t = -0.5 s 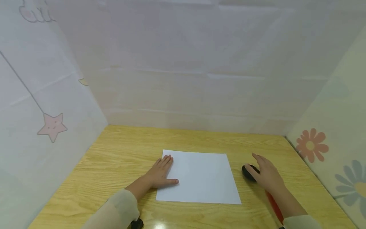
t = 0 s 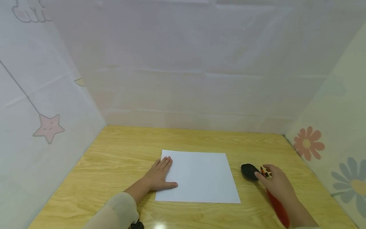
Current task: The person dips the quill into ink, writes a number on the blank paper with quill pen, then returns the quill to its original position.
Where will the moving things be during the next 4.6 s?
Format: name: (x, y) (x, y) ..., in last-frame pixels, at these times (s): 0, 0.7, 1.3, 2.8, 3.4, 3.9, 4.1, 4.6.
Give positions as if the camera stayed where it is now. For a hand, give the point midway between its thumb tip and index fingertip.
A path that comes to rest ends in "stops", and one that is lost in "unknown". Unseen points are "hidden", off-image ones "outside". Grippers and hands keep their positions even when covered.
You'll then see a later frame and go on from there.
red feather quill pen: (274, 200) (274, 197) (274, 197) (269, 190) (263, 183) (262, 178) (264, 174) (262, 169)
right hand: (264, 170) (270, 177) (270, 178) (270, 170) (271, 167) (273, 166) (275, 164) (277, 162)

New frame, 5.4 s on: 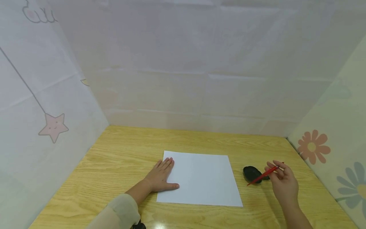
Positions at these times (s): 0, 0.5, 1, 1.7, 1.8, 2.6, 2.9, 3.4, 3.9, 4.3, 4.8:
red feather quill pen: (267, 173) (291, 180) (293, 188) (292, 184) (292, 183) (282, 182) (281, 181) (282, 180) (283, 178) (275, 174) (266, 170)
right hand: (274, 165) (276, 163) (278, 165) (269, 169) (269, 170) (261, 175) (261, 175) (262, 174) (262, 171) (256, 167) (248, 163)

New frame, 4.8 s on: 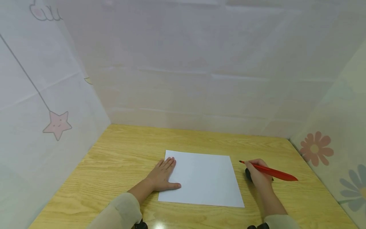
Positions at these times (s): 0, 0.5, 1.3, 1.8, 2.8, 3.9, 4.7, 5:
red feather quill pen: (268, 171) (258, 166) (240, 163) (230, 162) (220, 163) (217, 163) stops
right hand: (250, 164) (241, 159) (227, 156) (218, 158) (209, 160) (207, 162) stops

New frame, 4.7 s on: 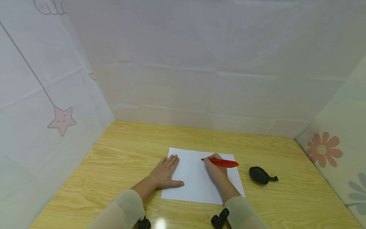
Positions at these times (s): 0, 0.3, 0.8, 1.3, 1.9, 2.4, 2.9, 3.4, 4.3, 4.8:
right hand: (209, 161) (208, 161) (208, 162) (207, 163) (207, 164) (206, 166) (206, 166) (205, 167) stops

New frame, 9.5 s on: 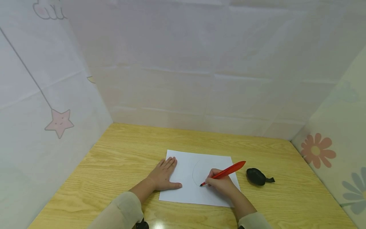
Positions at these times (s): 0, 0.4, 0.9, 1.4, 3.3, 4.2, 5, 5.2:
right hand: (211, 182) (212, 182) (214, 182) (215, 181) (217, 175) (214, 173) (212, 171) (211, 171)

